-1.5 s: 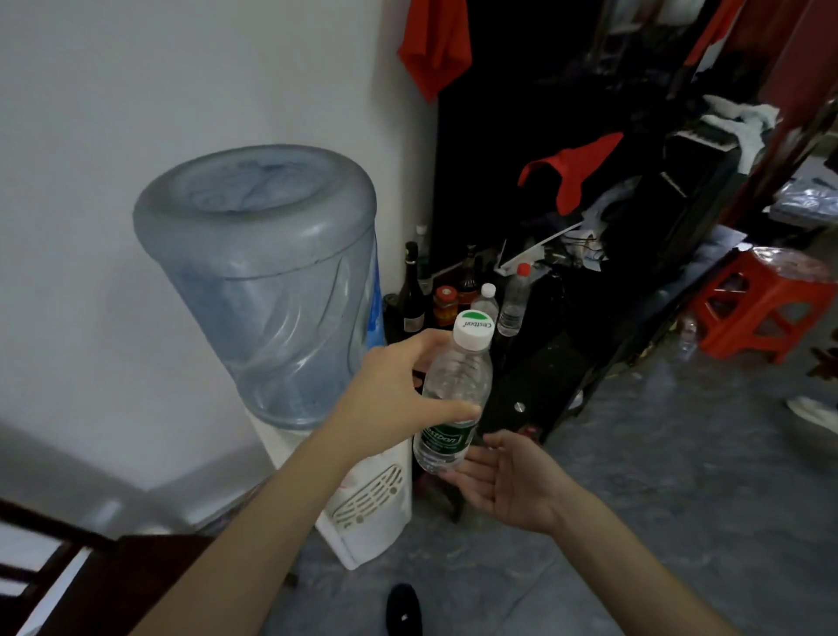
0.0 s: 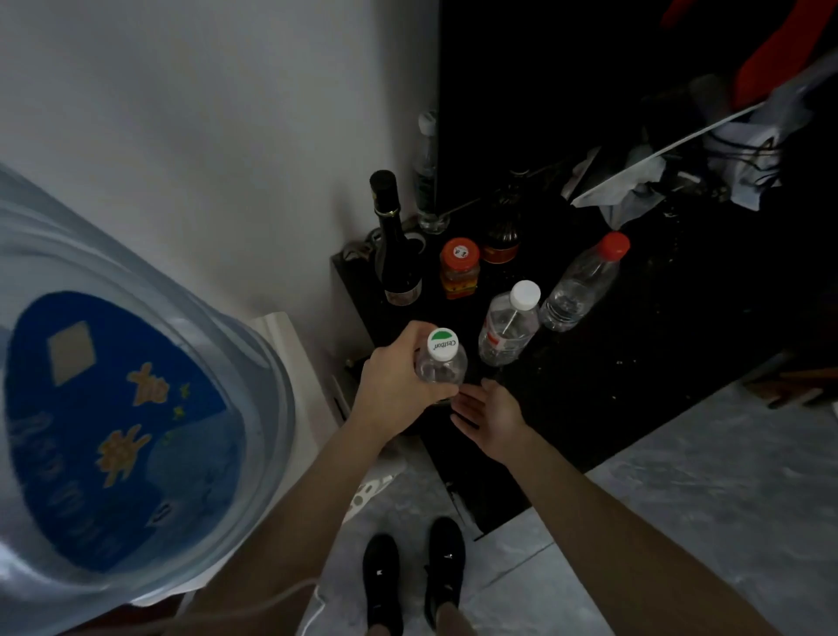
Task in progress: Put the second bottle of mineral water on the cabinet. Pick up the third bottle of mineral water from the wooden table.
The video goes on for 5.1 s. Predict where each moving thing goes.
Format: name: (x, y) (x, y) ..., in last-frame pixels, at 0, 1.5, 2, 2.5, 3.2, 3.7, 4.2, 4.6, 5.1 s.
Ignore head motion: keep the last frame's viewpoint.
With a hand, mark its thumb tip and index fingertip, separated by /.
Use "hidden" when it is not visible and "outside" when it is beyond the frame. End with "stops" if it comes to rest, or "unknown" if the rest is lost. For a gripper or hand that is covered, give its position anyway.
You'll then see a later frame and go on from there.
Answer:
left hand: (459, 390)/(441, 337) (356, 614)/(341, 515) outside unknown
right hand: (481, 383)/(453, 390) (472, 538)/(481, 489) outside unknown

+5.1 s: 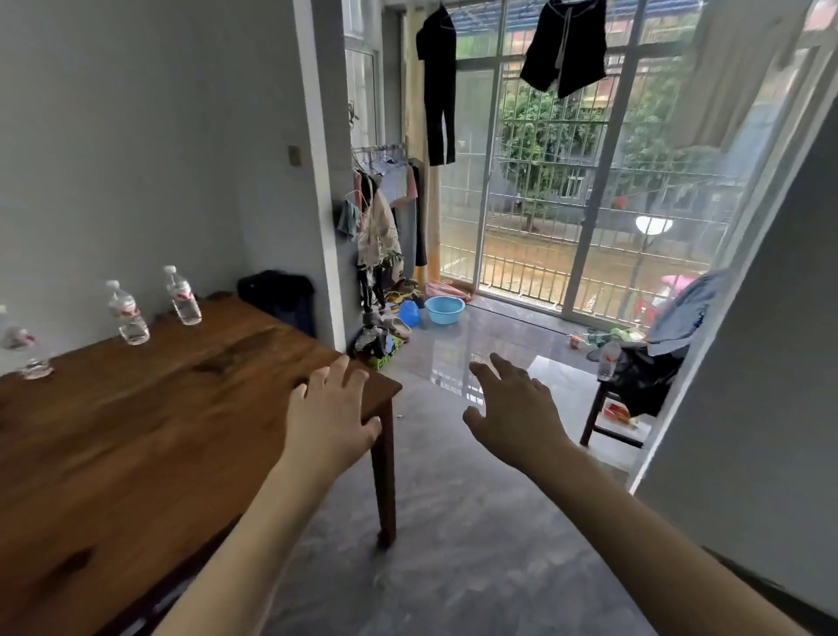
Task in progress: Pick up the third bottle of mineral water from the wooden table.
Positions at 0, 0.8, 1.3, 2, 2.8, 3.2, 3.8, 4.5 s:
left hand: (382, 414)/(364, 367) (405, 340)/(392, 308) (458, 309)/(447, 287) (443, 251)/(435, 236) (399, 234)/(386, 225) (357, 236)/(343, 228) (303, 240)/(289, 235) (254, 261)/(239, 261)
right hand: (465, 407)/(472, 362) (446, 336)/(448, 312) (485, 298)/(486, 282) (457, 249)/(457, 240) (411, 226)/(403, 221) (367, 227)/(358, 222) (313, 231)/(306, 230) (248, 251)/(240, 254)

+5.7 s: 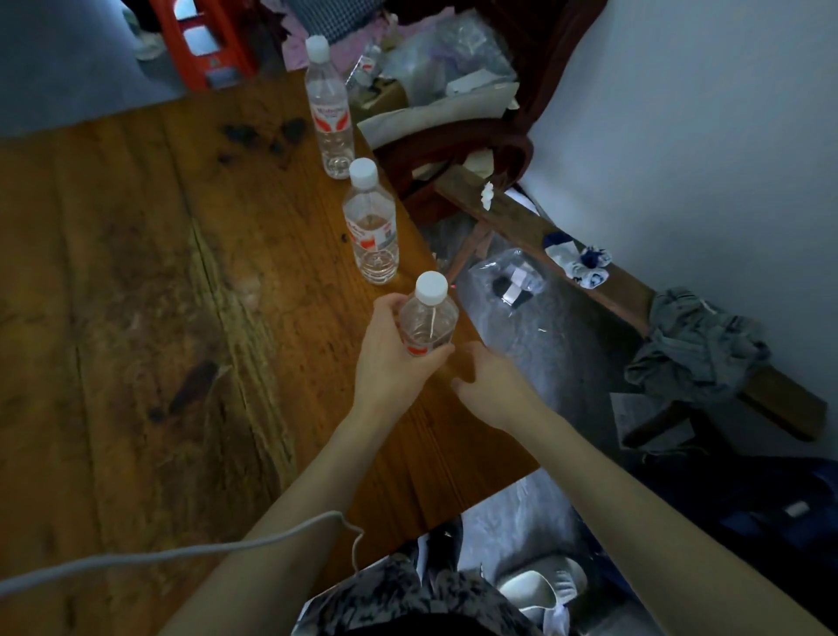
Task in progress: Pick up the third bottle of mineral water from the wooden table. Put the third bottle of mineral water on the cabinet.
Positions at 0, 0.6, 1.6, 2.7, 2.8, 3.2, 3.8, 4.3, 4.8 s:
red-label water bottle with white cap: (426, 323) (430, 317) (595, 341) outside hidden hidden hidden hidden hidden
left hand: (454, 347)/(409, 298) (453, 339)/(417, 279) (658, 373)/(617, 278) unknown
right hand: (449, 379)/(460, 353) (475, 357)/(463, 360) (601, 378)/(546, 389) outside outside unknown

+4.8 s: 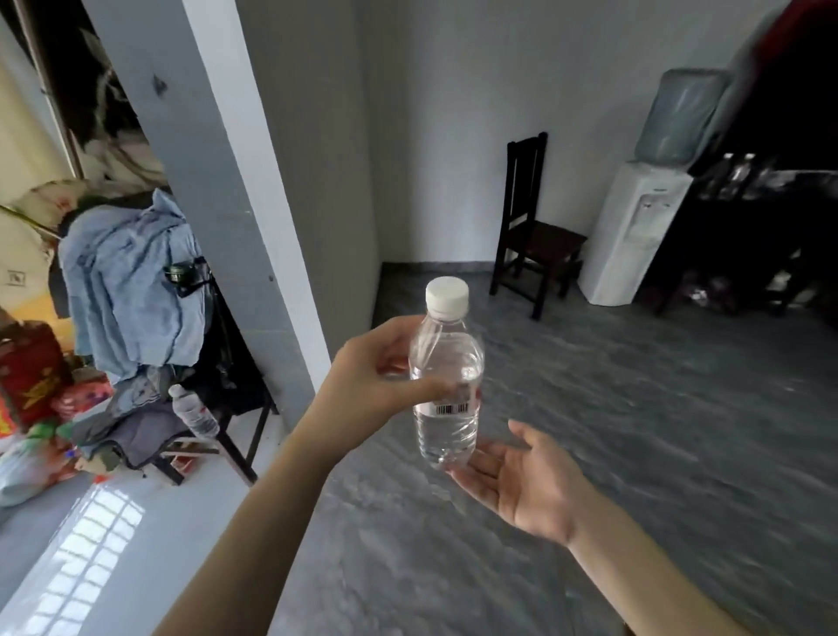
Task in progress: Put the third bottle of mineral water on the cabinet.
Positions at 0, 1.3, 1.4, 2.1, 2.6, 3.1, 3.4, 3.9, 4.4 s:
red-label water bottle with white cap: (446, 376) (588, 170) (605, 155) (654, 125) (674, 113) (703, 106) (711, 113) (730, 123) (735, 153)
left hand: (454, 391)/(445, 330) (588, 173)/(593, 151) (605, 158)/(611, 137) (659, 121)/(657, 114) (679, 109)/(680, 105) (708, 104)/(707, 98) (713, 116)/(716, 103) (730, 126)/(737, 115) (736, 154)/(739, 148)
right hand: (503, 422)/(453, 443) (600, 217)/(572, 229) (617, 205)/(588, 215) (659, 172)/(633, 183) (674, 151)/(653, 162) (703, 146)/(683, 156) (713, 149)/(694, 159) (730, 157)/(714, 161) (735, 183)/(722, 188)

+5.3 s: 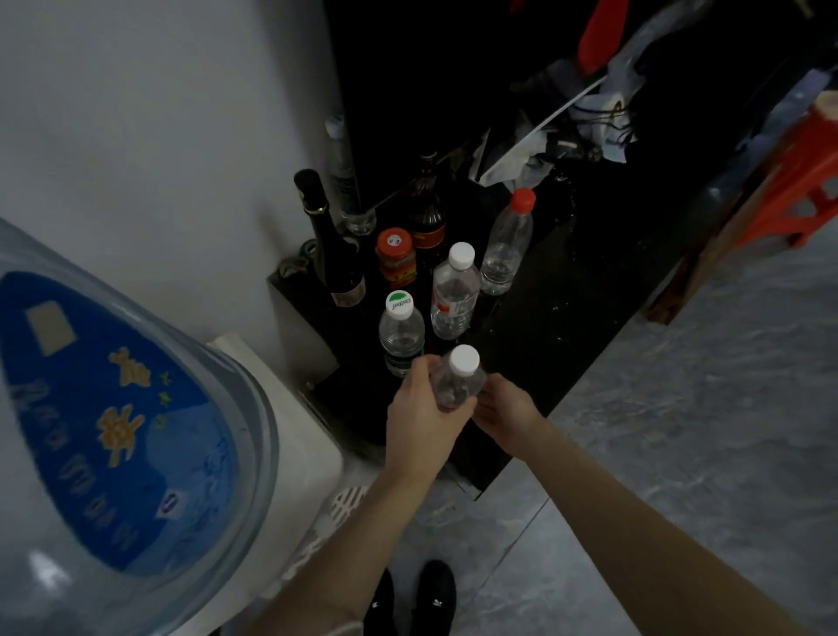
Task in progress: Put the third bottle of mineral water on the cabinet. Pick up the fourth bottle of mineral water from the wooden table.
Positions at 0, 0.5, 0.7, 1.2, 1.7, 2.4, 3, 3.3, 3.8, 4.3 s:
left hand: (477, 398)/(444, 363) (434, 449)/(409, 385) (406, 499)/(384, 416) outside unknown
right hand: (481, 378)/(466, 384) (481, 429)/(493, 401) (467, 469)/(479, 403) outside unknown

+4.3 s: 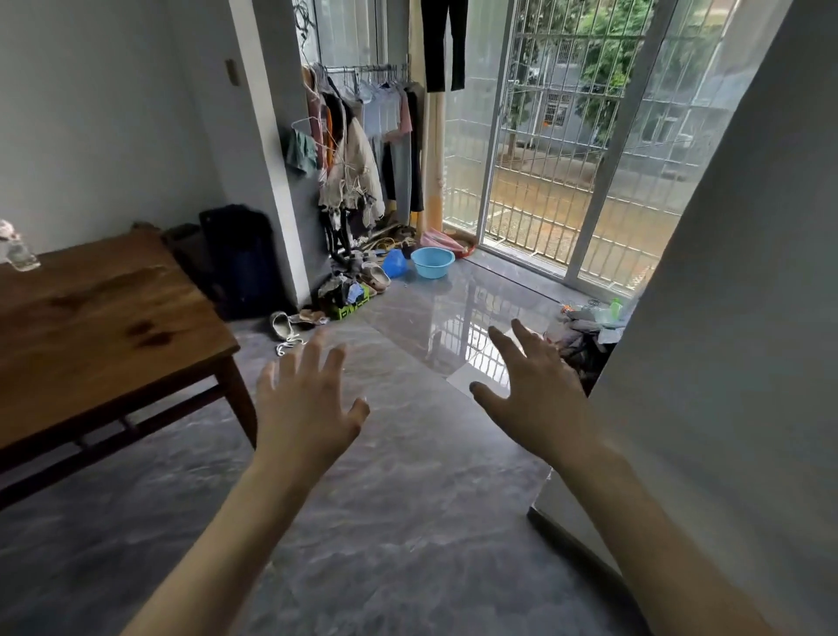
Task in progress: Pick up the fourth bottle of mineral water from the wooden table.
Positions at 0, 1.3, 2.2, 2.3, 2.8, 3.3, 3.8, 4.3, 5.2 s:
left hand: (365, 401)/(339, 348) (362, 228)/(345, 209) (290, 188)/(272, 174) (282, 187)/(263, 174) (254, 175)/(236, 166) (205, 177)/(181, 173) (144, 182)/(120, 179) (113, 191)/(88, 192) (42, 231)/(16, 240)
right hand: (472, 381)/(493, 323) (391, 217)/(391, 196) (316, 173)/(310, 165) (309, 173)/(304, 165) (275, 165)/(265, 156) (220, 170)/(205, 165) (161, 172)/(147, 169) (118, 187)/(100, 189) (50, 227)/(29, 233)

